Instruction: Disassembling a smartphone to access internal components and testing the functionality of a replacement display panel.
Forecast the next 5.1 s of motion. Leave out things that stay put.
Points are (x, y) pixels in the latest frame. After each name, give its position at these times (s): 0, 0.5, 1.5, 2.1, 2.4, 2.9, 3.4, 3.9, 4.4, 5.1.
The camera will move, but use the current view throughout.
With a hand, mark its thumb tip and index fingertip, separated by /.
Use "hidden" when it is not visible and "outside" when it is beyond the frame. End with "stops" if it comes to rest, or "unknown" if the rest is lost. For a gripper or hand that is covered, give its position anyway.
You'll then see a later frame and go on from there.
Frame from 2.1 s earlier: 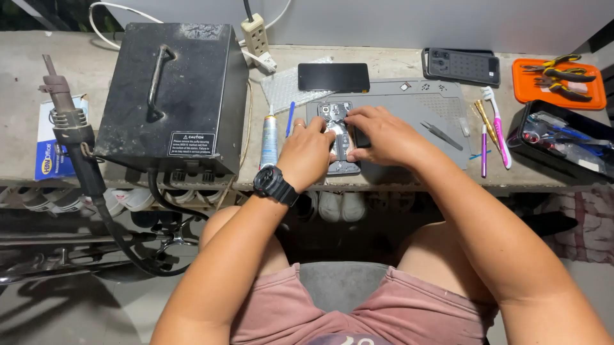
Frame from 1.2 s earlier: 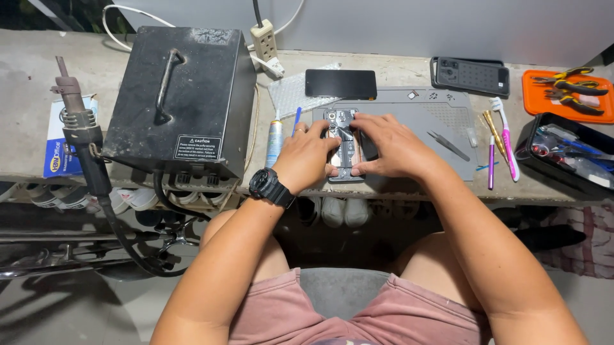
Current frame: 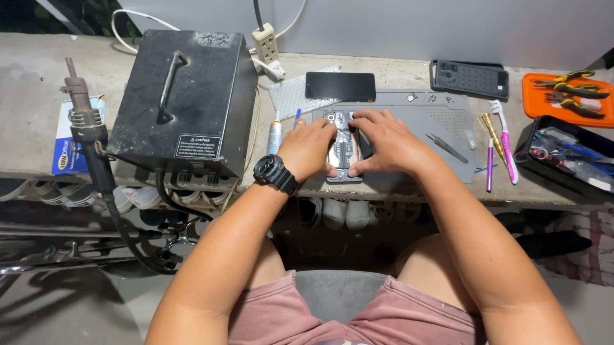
pink and white toothbrush: (506, 141) (506, 141) (506, 141) (506, 141) (506, 141) (506, 141) (506, 141) (506, 141) (506, 141) (508, 107)
left hand: (333, 173)/(331, 139) (333, 176)/(327, 138) (335, 179)/(334, 118) (335, 179)/(333, 121) stops
right hand: (347, 177)/(352, 125) (349, 177)/(354, 131) (347, 178)/(347, 118) (347, 179)/(348, 118) (348, 178)/(348, 117) (348, 177)/(351, 126) (348, 177)/(349, 124) (349, 177)/(350, 126) (367, 118)/(373, 129) (505, 122)/(504, 110)

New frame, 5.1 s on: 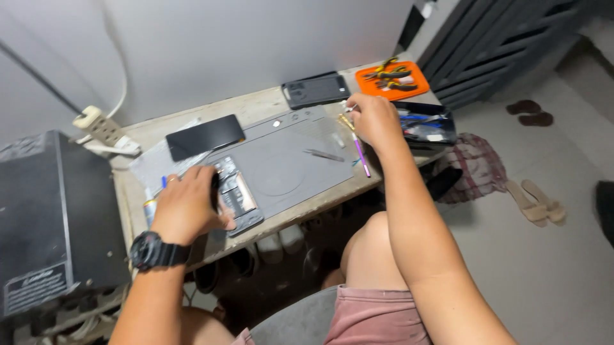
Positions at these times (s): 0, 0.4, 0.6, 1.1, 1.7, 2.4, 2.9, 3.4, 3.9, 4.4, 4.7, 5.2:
gold precision screwdriver: (347, 124) (340, 120) (338, 117) (327, 94) (339, 114) (347, 86) (383, 79) (408, 80) (344, 75) (324, 94) (280, 119) (248, 174)
pink and white toothbrush: (346, 106) hidden hidden hidden hidden (353, 125) stops
right hand: (353, 116)/(348, 107) (346, 125)/(345, 124) (342, 121)/(343, 123) (327, 90)/(326, 88) (339, 123)/(339, 110) (338, 92)/(339, 93) (371, 85)/(370, 83) (398, 81)/(392, 81) (336, 80)/(331, 85) (318, 90)/(316, 95) (278, 132)/(270, 128) (252, 184)/(238, 171)

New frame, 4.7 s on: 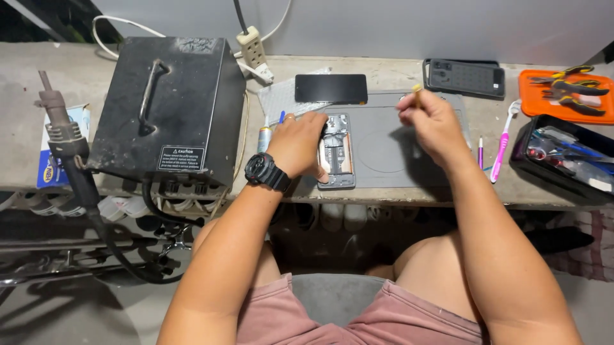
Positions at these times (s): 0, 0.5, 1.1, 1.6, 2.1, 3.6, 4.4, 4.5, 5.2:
gold precision screwdriver: (417, 98) (361, 141) (359, 143) (402, 94) (497, 86) (451, 85) (446, 85) stops
left hand: (323, 184)/(322, 122) (324, 185)/(322, 122) (326, 182)/(343, 125) (324, 184)/(343, 129) stops
right hand: (405, 111)/(400, 104) (357, 151)/(350, 134) (355, 154)/(349, 141) (405, 113)/(399, 107) (476, 85)/(486, 80) (434, 94)/(437, 88) stops

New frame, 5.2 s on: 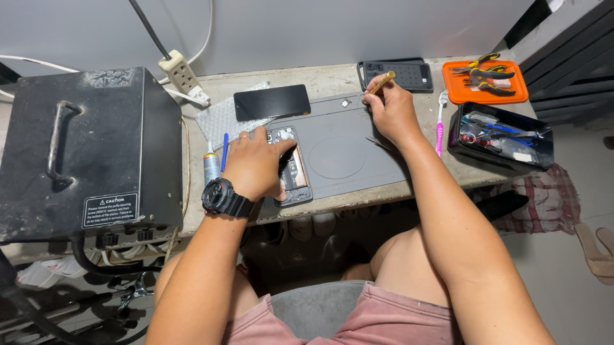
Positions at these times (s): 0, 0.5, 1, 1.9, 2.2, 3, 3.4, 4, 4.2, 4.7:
gold precision screwdriver: (379, 85) (364, 85) (306, 107) (294, 111) (285, 105) stops
left hand: (284, 203)/(291, 143) (284, 201)/(291, 143) (285, 200)/(291, 142) (281, 195)/(291, 143) (283, 197)/(294, 142) (278, 196)/(291, 142) (283, 200)/(290, 142) (285, 201)/(290, 143) (284, 202)/(291, 143) (290, 171)/(290, 149)
right hand: (369, 95)/(370, 91) (346, 96)/(348, 91) (299, 117)/(297, 113) (294, 122)/(290, 114) (291, 122)/(291, 69) (289, 106)/(278, 74) (289, 105)/(279, 79) (288, 107)/(282, 79) (294, 107)/(282, 76) (289, 111)/(278, 81)

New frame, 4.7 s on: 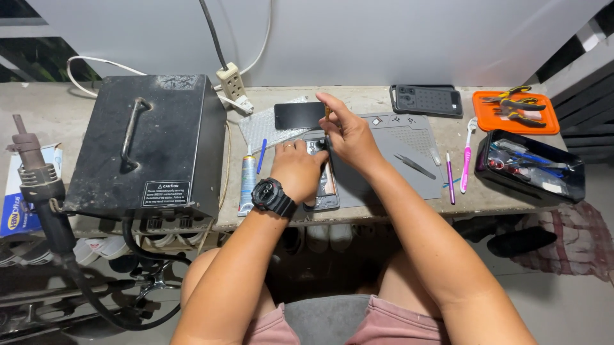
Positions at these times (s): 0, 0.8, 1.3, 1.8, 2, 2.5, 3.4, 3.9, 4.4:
gold precision screwdriver: (327, 120) (363, 139) (366, 143) stops
left hand: (320, 179)/(322, 158) (312, 205)/(321, 153) (311, 206)/(311, 151) (310, 208)/(304, 146) (309, 209)/(304, 146) (306, 209)/(302, 148) (306, 205)/(293, 169) (308, 204)/(306, 164) (308, 205)/(307, 170)
right hand: (326, 123)/(320, 95) (371, 153)/(367, 138) (334, 159)/(323, 150) (327, 202)/(323, 150) (328, 203)/(321, 149) (326, 211)/(321, 149) (327, 211)/(320, 157) stops

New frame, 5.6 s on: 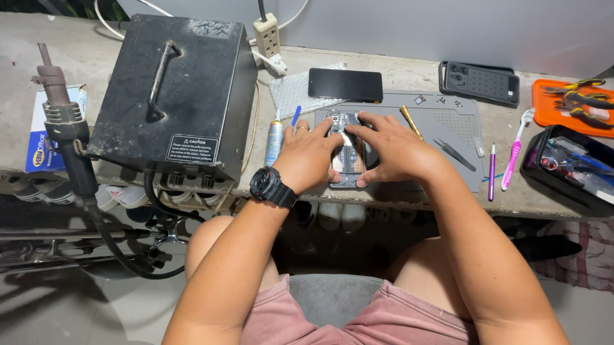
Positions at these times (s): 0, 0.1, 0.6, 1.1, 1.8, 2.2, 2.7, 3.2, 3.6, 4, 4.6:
left hand: (337, 181)/(342, 142) (337, 182)/(343, 141) (337, 182)/(342, 140) (335, 182)/(342, 140) (344, 181)/(345, 136) (345, 177)/(349, 130) (341, 182)/(343, 133) (344, 184)/(340, 142) (344, 184)/(344, 137) stops

